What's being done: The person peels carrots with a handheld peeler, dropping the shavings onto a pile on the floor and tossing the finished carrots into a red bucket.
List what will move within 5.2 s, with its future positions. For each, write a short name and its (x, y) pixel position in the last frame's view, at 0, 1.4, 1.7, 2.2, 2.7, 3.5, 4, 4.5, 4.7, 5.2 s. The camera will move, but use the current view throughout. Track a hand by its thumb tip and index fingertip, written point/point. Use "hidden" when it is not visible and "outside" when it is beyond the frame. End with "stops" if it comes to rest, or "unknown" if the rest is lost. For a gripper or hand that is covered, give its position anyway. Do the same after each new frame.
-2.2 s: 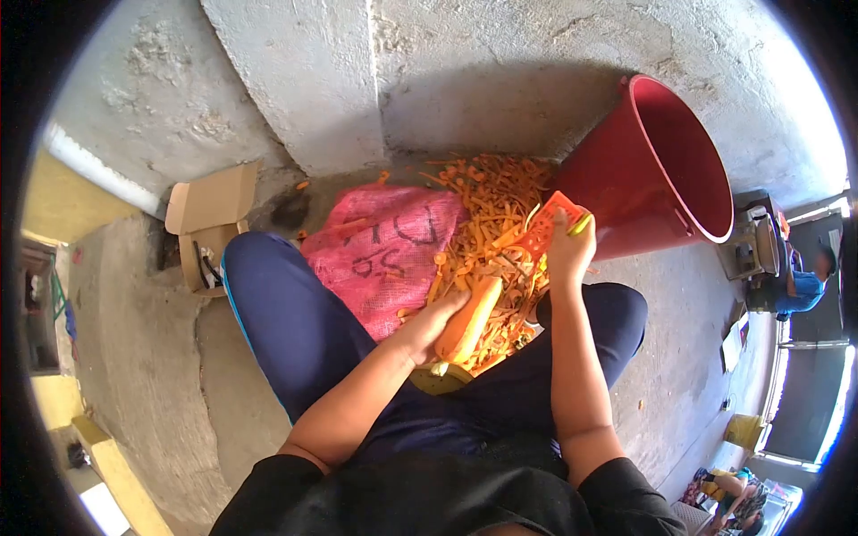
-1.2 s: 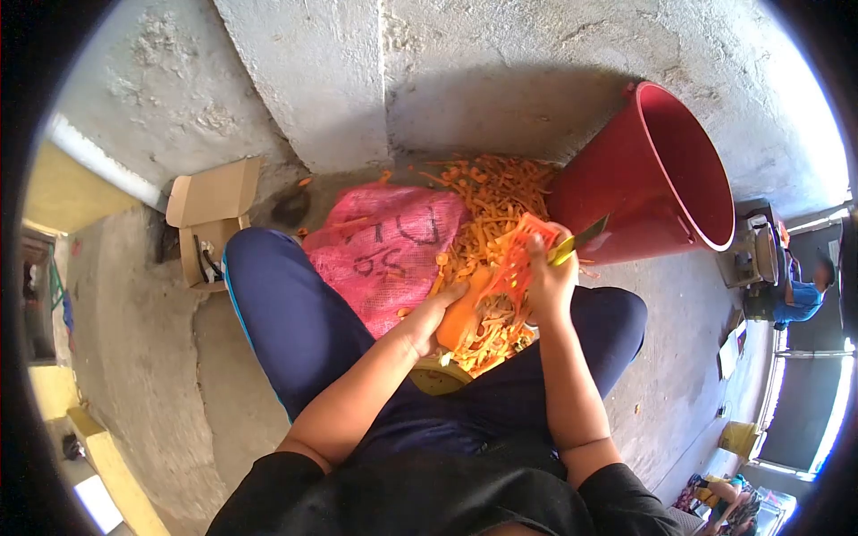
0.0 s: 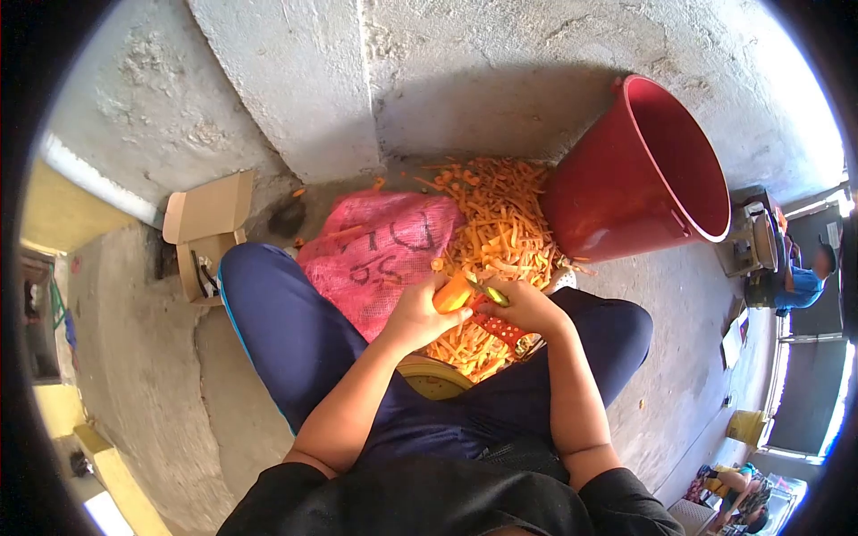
orange carrot: (453, 293) (469, 317) (478, 315) (466, 287) (446, 278) (452, 281) (456, 293) (462, 300) (462, 304) (478, 324)
orange plastic peeler: (505, 330) (507, 339) (506, 329) (506, 311) (488, 324) (492, 331) (491, 336) (495, 337) (494, 336) (503, 345)
small knife with yellow-green handle: (485, 289) (488, 296) (495, 281) (510, 252) (484, 286) (479, 288) (481, 297) (488, 297) (488, 299) (487, 290)
left hand: (469, 313)/(457, 284) (474, 340)/(474, 313) (494, 340)/(494, 312) (460, 306)/(459, 275) (453, 300)/(447, 264) (455, 303)/(452, 267) (455, 313)/(455, 281) (464, 323)/(465, 292) (465, 328)/(468, 298) (471, 345)/(483, 309)
right hand: (481, 308)/(485, 294) (478, 307)/(480, 302) (448, 329)/(440, 312) (484, 269)/(472, 267) (478, 295)/(481, 291) (477, 302)/(482, 296) (477, 305)/(483, 303) (481, 309)/(483, 304) (480, 305)/(485, 304) (477, 304)/(480, 299)

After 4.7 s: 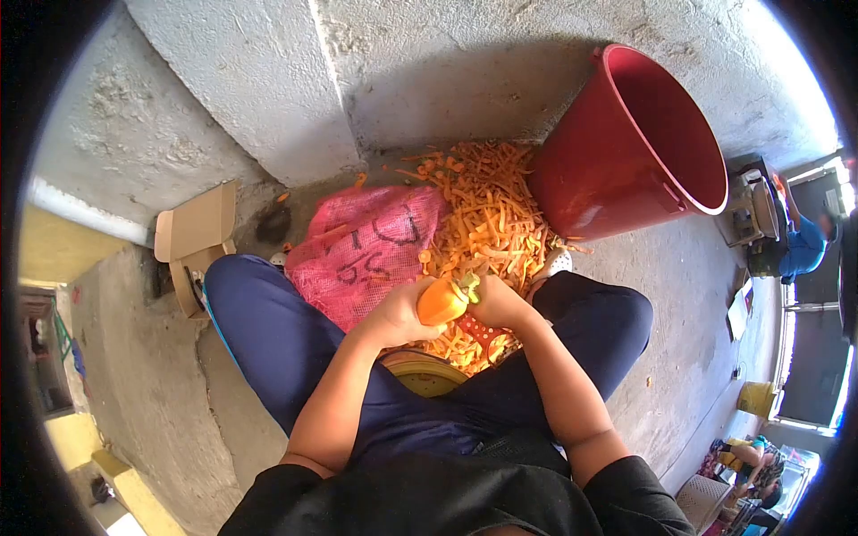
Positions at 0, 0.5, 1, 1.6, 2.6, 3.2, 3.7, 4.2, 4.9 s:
orange carrot: (442, 300) (462, 320) (471, 323) (676, 142) hidden hidden hidden hidden hidden
orange plastic peeler: (480, 331) (491, 339) (471, 351) (503, 310) (511, 231) (502, 230) (500, 231) (509, 233) (528, 251)
small knife with yellow-green handle: (471, 292) (470, 283) (477, 278) (486, 271) (485, 192) (478, 197) (474, 198) (484, 195) (518, 215)
pink mesh sack: (362, 248) (362, 248) (362, 248) (362, 248) (362, 248) (362, 248) (362, 248) (370, 250) (368, 272)
left hand: (444, 327)/(446, 295) (453, 343)/(463, 305) (449, 342)/(468, 313) (502, 157)/(481, 155) (374, 311)/(369, 311) (381, 305)/(374, 300) (381, 308)/(377, 303) (348, 305)/(344, 299) (335, 324)/(318, 294)
right hand: (463, 299)/(469, 298) (460, 298)/(463, 292) (443, 326)/(436, 321) (489, 291)/(491, 288) (494, 207)/(500, 209) (484, 205)/(495, 205) (481, 209)/(488, 208) (489, 209)/(497, 207) (515, 226)/(523, 226)

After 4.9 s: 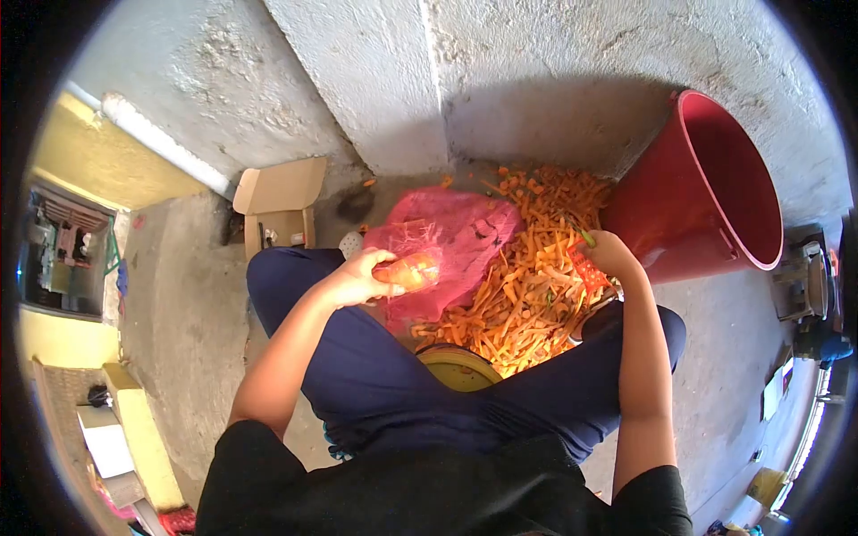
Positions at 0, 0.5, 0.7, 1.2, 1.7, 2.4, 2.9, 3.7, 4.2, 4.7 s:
orange carrot: (408, 272) (412, 259) (442, 281) (470, 265) (532, 240) (451, 285) (378, 297) (481, 301) (492, 303) (494, 303)
orange plastic peeler: (587, 271) (554, 261) (507, 291) (508, 298) (560, 275) (565, 291) (592, 254) (537, 264) (508, 276) (541, 252)
small knife with yellow-green handle: (585, 236) (579, 241) (534, 246) (548, 248) (615, 245) (626, 267) (622, 235) (590, 234) (549, 257) (596, 234)
pink mesh sack: (445, 244) (419, 244) stops
left hand: (401, 290)/(392, 262) (406, 285)/(392, 249) (437, 296)/(437, 274) (464, 294)/(453, 252) (419, 254)/(426, 255) (448, 251)/(457, 258) (366, 274)/(371, 258) (472, 263)/(501, 276) (487, 265)/(516, 271) (497, 266)/(529, 281)
right hand: (580, 245)/(588, 247) (553, 239)/(544, 237) (505, 262)/(491, 256) (505, 277)/(490, 270) (581, 243)/(570, 236) (586, 263)/(569, 256) (598, 230)/(586, 226) (545, 236)/(544, 231) (507, 257)/(520, 249) (547, 232)/(553, 225)

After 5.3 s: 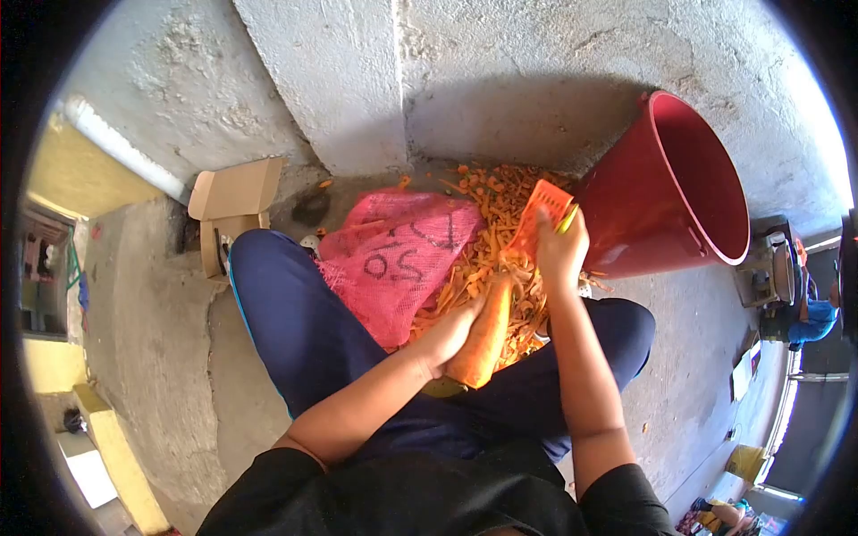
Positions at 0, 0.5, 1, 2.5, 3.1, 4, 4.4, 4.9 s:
orange carrot: (484, 335) (467, 338) (473, 322) (477, 332) (465, 346) (465, 347) (464, 340) (466, 315)
orange plastic peeler: (536, 225) (484, 294) (550, 224) (551, 229) (479, 301) (481, 301) (481, 296) (555, 234)
small knife with yellow-green handle: (570, 217) (530, 282) (585, 218) (584, 219) (518, 286) (524, 283) (517, 280) (597, 229)
left hand: (481, 295)/(506, 310) (470, 276)/(494, 282) (464, 284)/(494, 304) (470, 299)/(494, 317) (465, 285)/(491, 293) (467, 287)/(491, 293) (458, 280)/(486, 286) (478, 305)/(479, 286)
right hand: (539, 209)/(551, 213) (484, 276)/(502, 265) (553, 208)/(565, 209) (552, 214)/(566, 219) (479, 280)/(497, 275) (485, 279)/(497, 273) (485, 275)/(499, 270) (558, 223)/(565, 223)

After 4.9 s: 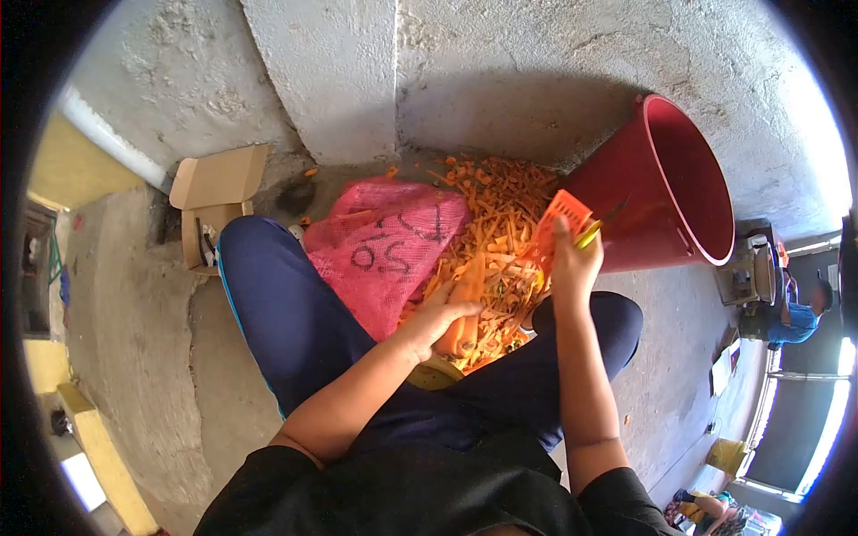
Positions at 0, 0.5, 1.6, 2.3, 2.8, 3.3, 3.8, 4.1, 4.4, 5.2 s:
orange carrot: (463, 310) (453, 295) (463, 321) (446, 312) (453, 323) (452, 327) (465, 310) (451, 300) (446, 298) (459, 323)
orange plastic peeler: (554, 230) (505, 272) (497, 250) (490, 265) (480, 267) (467, 285) (551, 226) (504, 257) (539, 241) (506, 246)
small knife with yellow-green handle: (595, 228) (555, 262) (533, 242) (542, 248) (517, 256) (507, 271) (594, 222) (552, 251) (584, 235) (543, 239)
left hand: (476, 299)/(474, 280) (462, 281)/(473, 274) (454, 277)/(482, 289) (457, 279)/(475, 281) (448, 280)/(472, 289) (449, 277)/(473, 280) (453, 281)/(477, 295) (460, 286)/(474, 284) (447, 272)/(459, 274) (454, 285)/(481, 300)
right hand: (557, 220)/(563, 220) (510, 256)/(516, 248) (504, 233)/(516, 235) (493, 251)/(498, 244) (484, 249)/(503, 246) (469, 265)/(482, 256) (559, 212)/(564, 208) (514, 241)/(520, 235) (548, 225)/(548, 224) (512, 229)/(526, 232)

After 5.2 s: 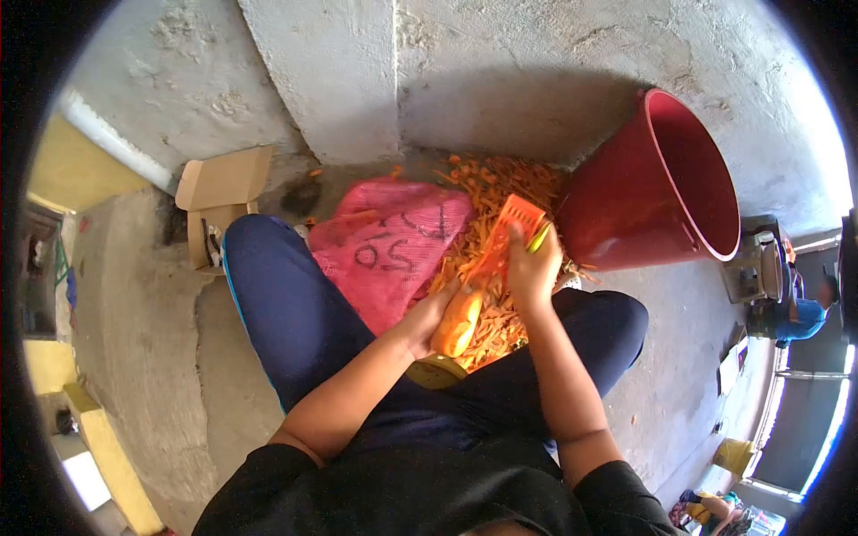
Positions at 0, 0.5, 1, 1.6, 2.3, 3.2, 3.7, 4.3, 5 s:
orange carrot: (460, 319) (468, 320) (446, 295) (449, 319) (446, 305) (458, 302) (446, 297) (447, 296) (432, 262)
orange plastic peeler: (505, 241) (572, 209) (493, 251) (479, 260) (468, 275) (558, 220) (480, 266) (479, 270) (505, 247)
small knife with yellow-green handle: (543, 233) (608, 204) (542, 242) (514, 249) (516, 258) (592, 222) (528, 248) (527, 250) (536, 235)
left hand: (454, 281)/(481, 296) (471, 298)/(484, 306) (439, 271)/(463, 275) (446, 274)/(473, 283) (442, 271)/(470, 274) (475, 317)/(466, 285) (438, 260)/(471, 265) (442, 266)/(469, 268) (451, 268)/(438, 250)
right hand: (511, 223)/(526, 227) (578, 196)/(586, 206) (499, 238)/(503, 233) (486, 240)/(504, 238) (472, 256)/(481, 246) (569, 205)/(571, 206) (485, 245)/(492, 236) (483, 248)/(489, 240) (508, 231)/(509, 228)

